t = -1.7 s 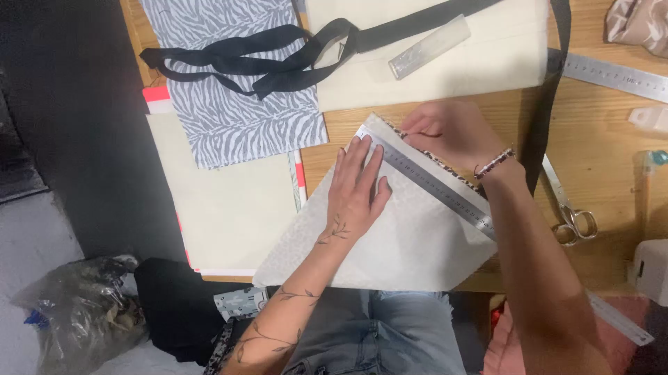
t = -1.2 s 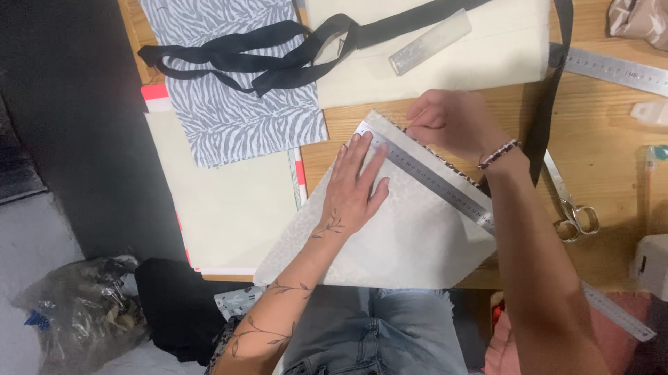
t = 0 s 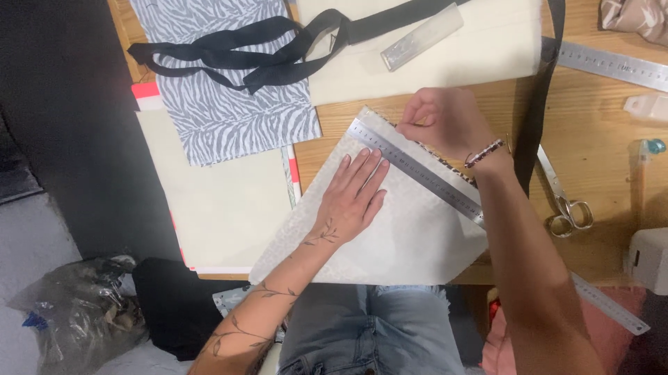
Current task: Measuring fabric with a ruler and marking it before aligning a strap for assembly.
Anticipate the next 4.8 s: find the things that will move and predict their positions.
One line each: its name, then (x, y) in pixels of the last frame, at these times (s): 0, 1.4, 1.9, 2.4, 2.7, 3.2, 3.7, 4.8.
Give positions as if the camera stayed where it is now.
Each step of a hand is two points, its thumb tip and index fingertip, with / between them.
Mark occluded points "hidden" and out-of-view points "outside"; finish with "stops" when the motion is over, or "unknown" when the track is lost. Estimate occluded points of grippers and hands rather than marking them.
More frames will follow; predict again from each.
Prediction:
long steel ruler: (468, 208) (468, 208) (468, 208) (468, 208) (468, 208) (488, 227) (479, 230) (474, 233)
left hand: (385, 190)/(391, 162) (367, 181)/(364, 156) (370, 177)/(371, 163) (374, 175)/(378, 163) (367, 172)/(374, 163) (367, 177)/(365, 176) (382, 188)/(370, 163) (370, 179)/(374, 159)
right hand: (401, 131)/(404, 121) (410, 136)/(406, 125) (410, 135)/(408, 126) (409, 138)/(407, 127) (428, 132)/(428, 138) (417, 177)/(419, 166) stops

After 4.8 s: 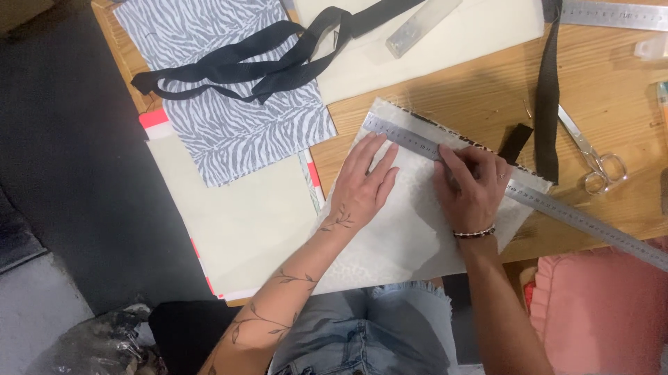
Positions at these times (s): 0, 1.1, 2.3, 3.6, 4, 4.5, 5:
left hand: (397, 167)/(398, 146) (397, 168)/(414, 154) (400, 175)/(414, 157) (400, 174)/(410, 160) (398, 174)/(404, 155) stops
right hand: (440, 161)/(441, 149) (442, 160)/(440, 149) (499, 122)/(503, 110) (414, 168)/(417, 167) (409, 168)/(416, 167) (402, 166)/(407, 163) (407, 169)/(413, 167)

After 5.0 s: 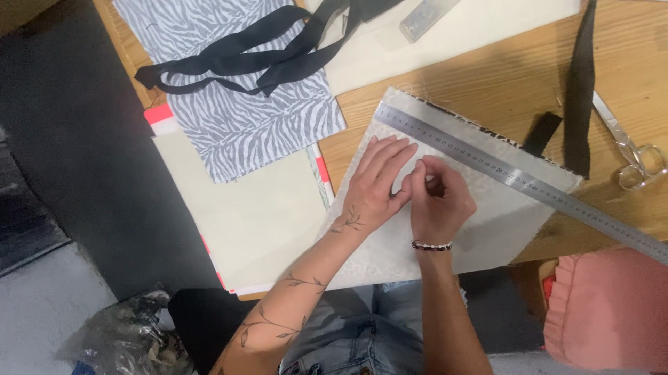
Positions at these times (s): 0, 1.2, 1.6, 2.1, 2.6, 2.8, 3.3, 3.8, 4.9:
right hand: (421, 163)/(428, 161) (428, 159)/(433, 157) (423, 159)/(429, 155) (421, 158)/(427, 152) (463, 143)/(462, 139) (476, 109)/(474, 108) (483, 107)/(482, 112) (450, 109)/(453, 107) (444, 114)/(446, 110)

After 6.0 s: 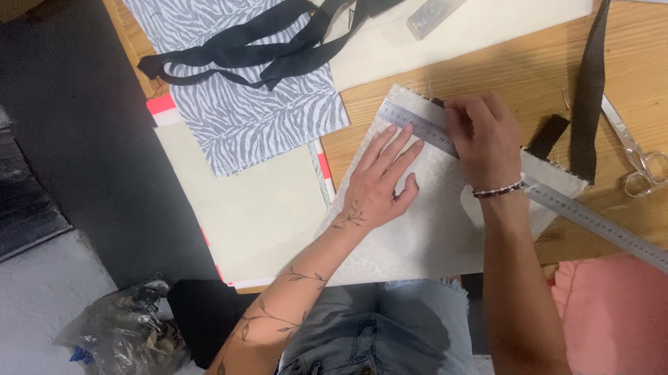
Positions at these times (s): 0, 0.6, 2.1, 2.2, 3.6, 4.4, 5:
white fabric panel with leopard-print edge: (436, 203) (436, 203) (436, 203) (436, 203) (436, 203) (456, 208) (456, 213)
black strap with short protruding ends: (438, 102) (438, 102) (442, 103) (442, 104) (445, 104) (445, 107) (449, 110)
left hand: (411, 172)/(423, 144) (411, 173)/(431, 154) (411, 173)/(431, 152) (411, 174)/(431, 153) (431, 140)/(433, 118) (436, 117)/(429, 105) (445, 121)/(443, 112)
right hand: (450, 109)/(451, 104) (449, 108)/(448, 104) (454, 119)/(456, 116) (453, 119)/(457, 116) (450, 125)/(456, 123) (456, 124)/(456, 121) (454, 119)/(457, 117)

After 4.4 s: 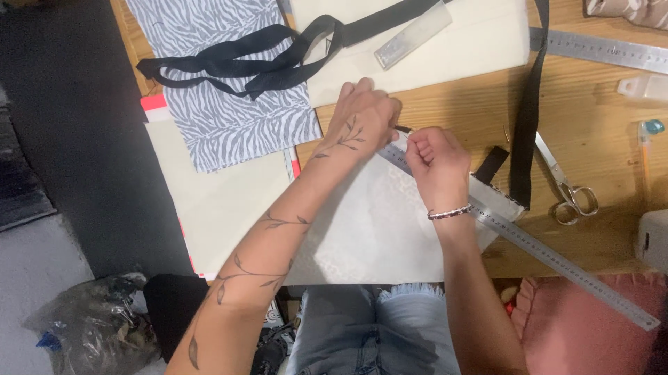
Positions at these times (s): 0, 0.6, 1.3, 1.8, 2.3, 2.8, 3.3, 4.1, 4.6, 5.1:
left hand: (395, 137)/(389, 126) (400, 142)/(399, 134) (393, 135)/(399, 139) (382, 128)/(387, 125) (384, 124)/(386, 121) (385, 119)/(377, 115) (379, 125)/(374, 115) (375, 131)/(367, 131) (395, 139)/(390, 128) (394, 140)/(392, 132)

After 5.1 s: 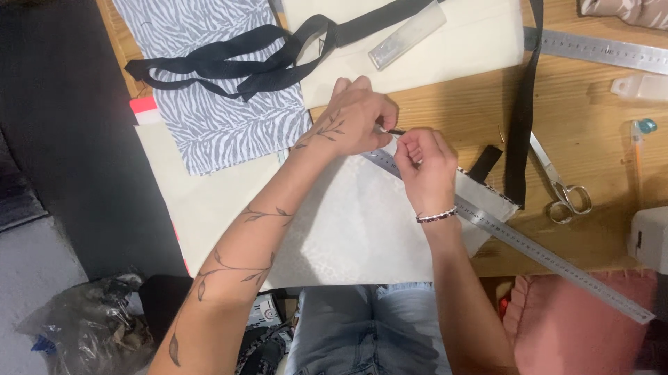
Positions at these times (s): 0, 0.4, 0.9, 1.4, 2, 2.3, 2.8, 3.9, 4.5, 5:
long steel ruler: (495, 228) (495, 228) (495, 228) (495, 228) (496, 229) (508, 236) stops
left hand: (388, 141)/(387, 133) (388, 140)/(388, 131) (387, 136)/(391, 132) (390, 138)/(399, 135) (392, 164)/(398, 142) (398, 194)/(398, 143) (399, 199)/(390, 156) (398, 205)/(394, 165) (413, 197)/(397, 163) (430, 204)/(408, 165)
right hand: (403, 144)/(404, 144) (404, 146)/(405, 144) (404, 141)/(406, 144) (392, 142)/(406, 140) (419, 182)/(424, 180) (448, 213)/(449, 200) (460, 208)/(448, 194) (464, 214)/(459, 204) (514, 180)/(513, 166) (495, 168)/(491, 158)

